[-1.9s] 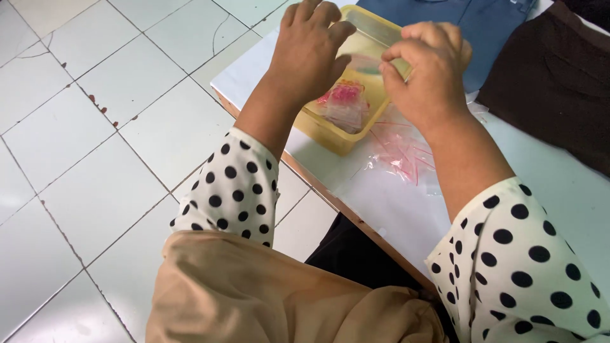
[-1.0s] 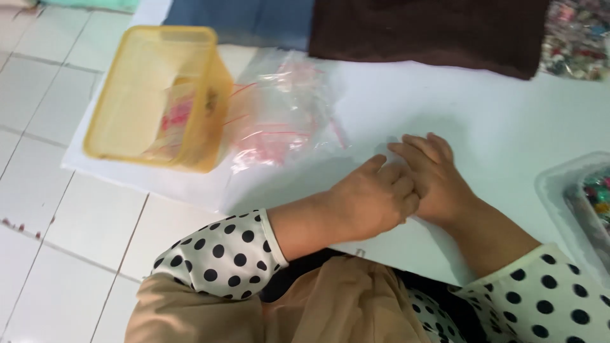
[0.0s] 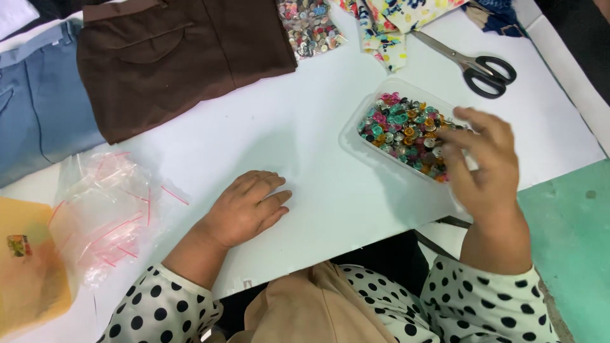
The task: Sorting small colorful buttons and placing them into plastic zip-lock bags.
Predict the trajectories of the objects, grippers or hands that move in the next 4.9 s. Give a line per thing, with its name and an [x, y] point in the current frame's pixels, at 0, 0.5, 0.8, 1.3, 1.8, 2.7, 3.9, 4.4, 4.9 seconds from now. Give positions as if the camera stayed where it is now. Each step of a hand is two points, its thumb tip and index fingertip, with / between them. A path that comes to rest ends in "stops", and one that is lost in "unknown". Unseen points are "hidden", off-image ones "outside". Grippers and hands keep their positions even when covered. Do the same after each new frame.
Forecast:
clear plastic tub of colorful buttons: [412, 136] [406, 151] stops
teal button: hidden hidden hidden hidden hidden hidden [459, 140] [376, 163] [294, 185]
left hand: [287, 206]/[286, 193] [283, 203]/[283, 190] [283, 203]/[283, 190] [278, 203]/[280, 187] [278, 205]/[279, 187] [286, 203]/[289, 193] [416, 131]/[415, 135] [314, 171]/[315, 177] [260, 189]/[257, 185]
right hand: [453, 143]/[442, 131] [460, 163]/[453, 144] [456, 157]/[456, 138] [377, 153]/[376, 132] [430, 138]/[408, 129] [426, 131]/[413, 126] [467, 136]/[465, 131] [484, 138]/[482, 132] [282, 190]/[273, 187]

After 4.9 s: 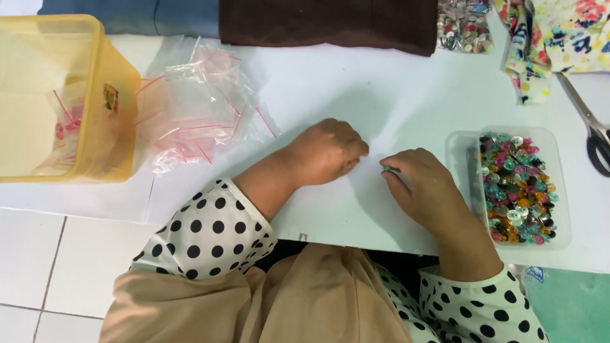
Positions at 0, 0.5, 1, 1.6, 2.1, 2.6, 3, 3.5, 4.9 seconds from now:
teal button: [389, 170] [370, 175] hidden hidden hidden [367, 173] stops
teal button: hidden hidden hidden hidden [490, 162] [359, 151] [346, 162] [349, 164] hidden
teal button: hidden hidden hidden hidden hidden [388, 180] [389, 164] [372, 169] hidden
left hand: [356, 157]/[359, 153] [359, 177]/[364, 166] [394, 181]/[399, 171] [498, 166]/[499, 156] [487, 167]/[495, 161] [359, 155]/[357, 151] [346, 166]/[340, 161] [349, 175]/[345, 160] [475, 153]/[480, 159]
right hand: [389, 170]/[384, 163] [375, 176]/[374, 173] [511, 198]/[507, 188] [527, 183]/[532, 168] [551, 181]/[561, 172] [390, 179]/[390, 177] [386, 163]/[383, 157] [379, 178]/[373, 166] [519, 171]/[520, 162]

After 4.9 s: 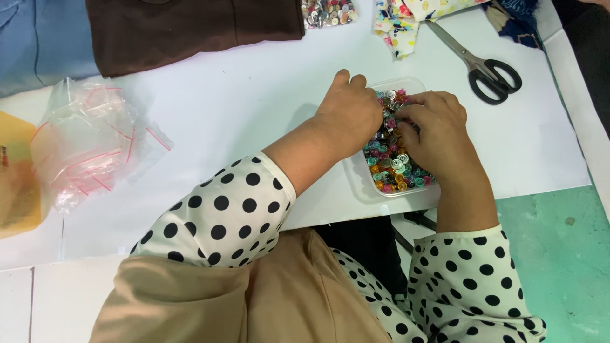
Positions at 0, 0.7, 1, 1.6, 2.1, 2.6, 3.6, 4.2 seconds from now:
teal button: hidden [250, 146] [245, 150] [250, 159] [247, 168] [244, 168] [239, 168] [239, 168]
teal button: hidden [293, 183] [260, 154] stops
left hand: [351, 120]/[358, 125] [236, 146]/[240, 147] [231, 150]/[231, 151] [232, 162]/[238, 159] [233, 165]/[238, 153] [253, 152]/[258, 146] [370, 163]/[366, 167] [279, 201]/[285, 196]
right hand: [402, 126]/[400, 117] [292, 186]/[291, 176] [266, 156]/[258, 149] [275, 148]/[258, 146] [277, 150]/[259, 150] [390, 160]/[376, 154] [412, 140]/[413, 129] [325, 191]/[325, 188]

